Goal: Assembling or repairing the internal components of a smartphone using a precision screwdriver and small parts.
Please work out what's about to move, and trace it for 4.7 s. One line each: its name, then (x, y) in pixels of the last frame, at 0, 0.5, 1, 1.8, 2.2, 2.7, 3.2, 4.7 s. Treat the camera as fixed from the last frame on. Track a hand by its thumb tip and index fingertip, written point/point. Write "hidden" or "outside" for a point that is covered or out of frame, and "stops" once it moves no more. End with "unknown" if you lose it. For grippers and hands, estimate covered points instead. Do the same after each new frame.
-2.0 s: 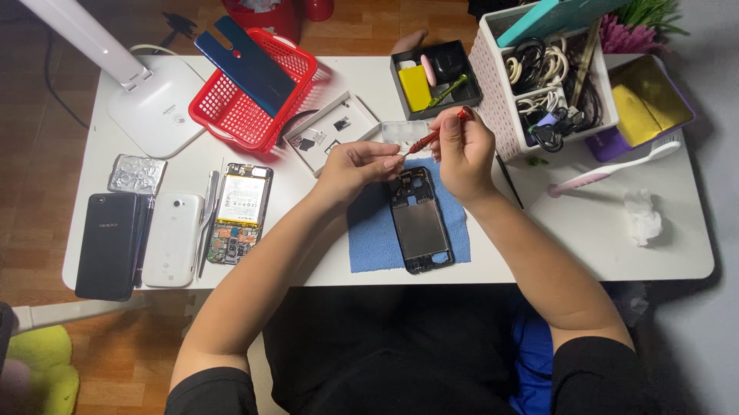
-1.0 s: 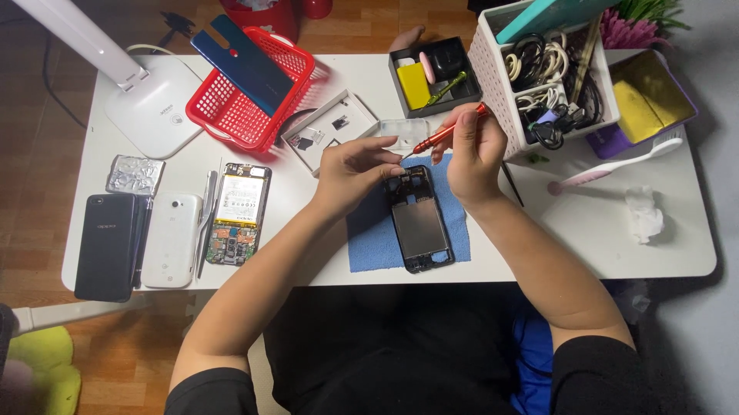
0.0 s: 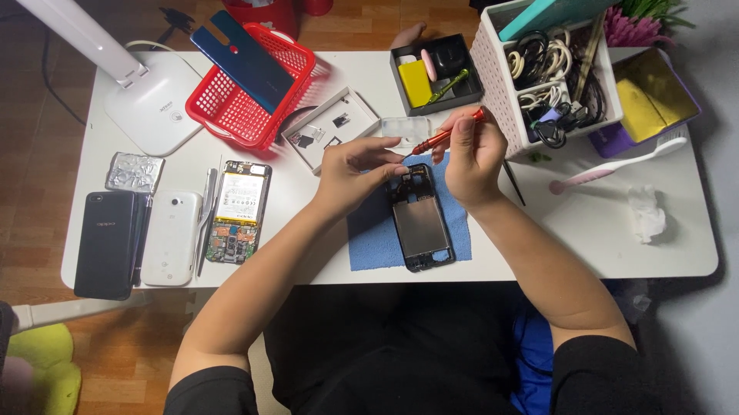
red precision screwdriver: (443, 134) (443, 135) (445, 138) (437, 142) (439, 139) (420, 145) (417, 146) (405, 161)
left hand: (407, 172)/(401, 139) (408, 171)/(407, 146) (403, 170)/(408, 140) (406, 171)/(405, 136) (409, 190)/(404, 139) (395, 217)/(384, 171) (396, 212)/(384, 171) (401, 202)/(384, 171)
right hand: (469, 117)/(444, 129) (467, 117)/(444, 132) (472, 119)/(447, 133) (457, 127)/(438, 139) (461, 120)/(441, 137) (420, 134)/(419, 151) (416, 136)/(417, 151) (386, 157)/(402, 164)

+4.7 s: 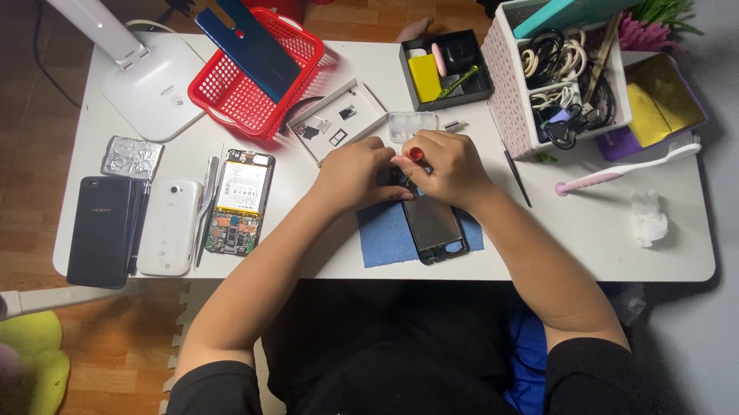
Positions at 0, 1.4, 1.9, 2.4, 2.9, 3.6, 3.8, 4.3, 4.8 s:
red precision screwdriver: (415, 157) (441, 145) (440, 145) (439, 145) (438, 146) (437, 143) (436, 144) (435, 142) (429, 151)
left hand: (407, 198)/(390, 167) (406, 198)/(392, 168) (403, 185)/(391, 169) (401, 176)/(391, 168) (399, 174)/(392, 170) (397, 183)/(382, 166) (392, 185)/(378, 164) (383, 181)/(368, 176) (383, 181)/(367, 176)
right hand: (395, 152)/(411, 160) (412, 154)/(413, 155) (409, 156)/(411, 158) (411, 157)/(410, 158) (412, 158)/(411, 157) (410, 154)/(415, 147) (412, 154)/(417, 151) (412, 154)/(417, 153) (403, 162)/(408, 157)

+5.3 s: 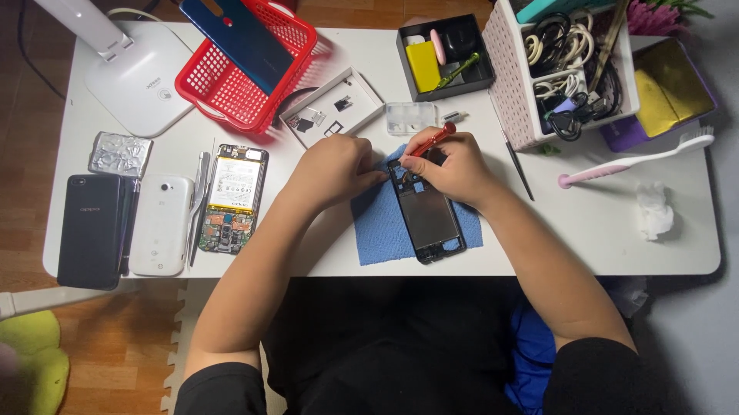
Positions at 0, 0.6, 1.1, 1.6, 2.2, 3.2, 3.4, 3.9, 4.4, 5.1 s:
red precision screwdriver: (427, 144) (444, 135) (447, 135) (446, 135) (450, 134) (447, 135) (448, 134) (438, 136) (431, 142) (441, 137)
left hand: (380, 175)/(365, 172) (403, 168)/(396, 159) (404, 164)/(400, 158) (403, 163)/(398, 157) (402, 163)/(398, 157) (402, 161)/(399, 157) (402, 163)/(399, 155) (382, 158)/(385, 150) (379, 159)/(381, 151) (402, 172)/(400, 161)
right hand: (399, 156)/(405, 151) (409, 144)/(413, 140) (411, 144)/(416, 139) (410, 144)/(417, 140) (411, 144)/(418, 140) (412, 144)/(417, 140) (412, 142)/(418, 139) (407, 148)/(416, 143) (402, 155)/(410, 150) (410, 148)/(416, 144)

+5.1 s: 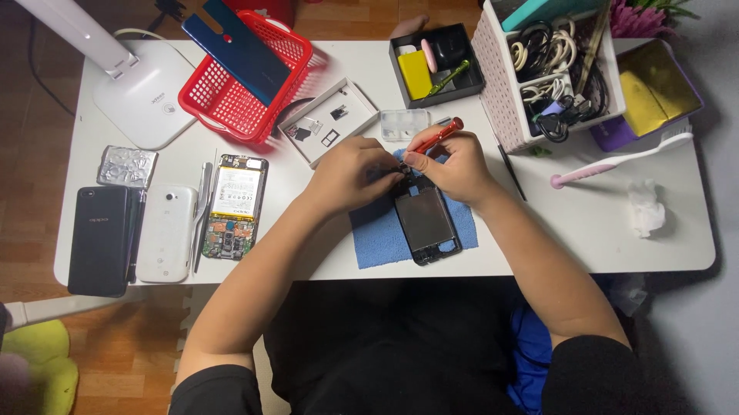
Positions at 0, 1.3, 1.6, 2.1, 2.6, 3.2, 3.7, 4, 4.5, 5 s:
red precision screwdriver: (433, 141) (427, 199) (428, 201) (428, 200) (429, 198) (445, 181) (465, 131) (461, 120) (439, 124) (433, 128)
left hand: (397, 176)/(395, 165) (381, 147)/(387, 147) (382, 150)/(387, 148) (383, 149)/(389, 150) (384, 149)/(389, 152) (374, 129)/(393, 133) (388, 155)/(385, 150) (384, 158)/(384, 154) (387, 162)/(385, 157) (388, 170)/(388, 160)
right hand: (403, 152)/(409, 148) (399, 180)/(400, 181) (397, 186)/(396, 185) (396, 184)/(397, 184) (399, 182)/(401, 183) (411, 162)/(418, 160) (437, 131)/(441, 116) (441, 117)/(436, 111) (415, 127)/(422, 131) (408, 137)/(415, 137)

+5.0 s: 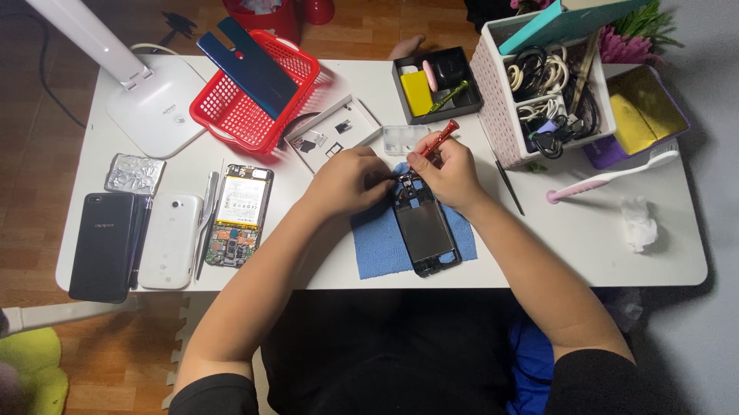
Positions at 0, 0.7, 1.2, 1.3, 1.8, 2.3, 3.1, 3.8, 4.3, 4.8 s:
red precision screwdriver: (433, 144) (429, 148) (420, 162) (421, 163) (416, 165) (408, 153) (406, 148) (411, 153) stops
left hand: (390, 183)/(390, 174) (393, 185)/(389, 176) (389, 187)/(388, 177) (389, 187)/(388, 177) (388, 187)/(390, 176) (416, 169)/(410, 134) (410, 151)/(412, 141) (404, 148)/(421, 137) stops
right hand: (409, 152)/(416, 152) (404, 158)/(412, 158) (395, 167)/(404, 170) (394, 167)/(403, 171) (394, 168)/(399, 173) (390, 159)/(402, 166) (390, 163)/(399, 163) (397, 159)/(397, 162) (395, 158)/(391, 162) (395, 167)/(393, 166)

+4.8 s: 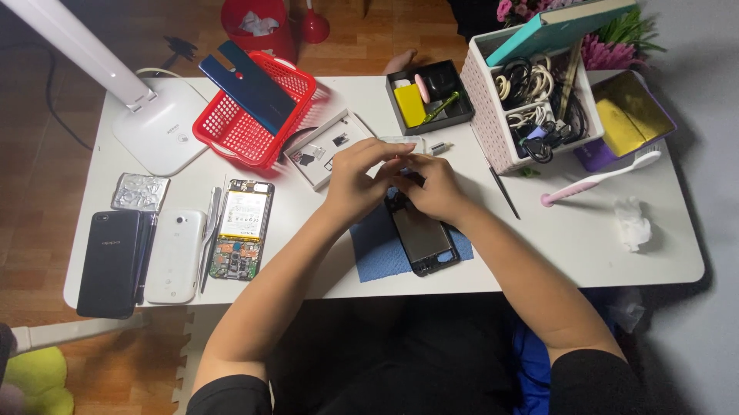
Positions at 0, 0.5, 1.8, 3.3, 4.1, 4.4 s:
red precision screwdriver: (401, 165) hidden (404, 156) (398, 156) (396, 151) (391, 153)
black phone inner frame: (419, 228) (412, 223) (412, 224) (384, 226) stops
left hand: (401, 162)/(413, 148) (405, 173)/(414, 167) (392, 172)/(388, 146) (402, 159)/(402, 151) (399, 167)/(396, 160) (400, 167)/(400, 161)
right hand: (391, 176)/(390, 175) (403, 167)/(416, 180) (387, 168)/(394, 166) (400, 167)/(406, 172) (392, 157)/(393, 140) (388, 149)/(377, 139)

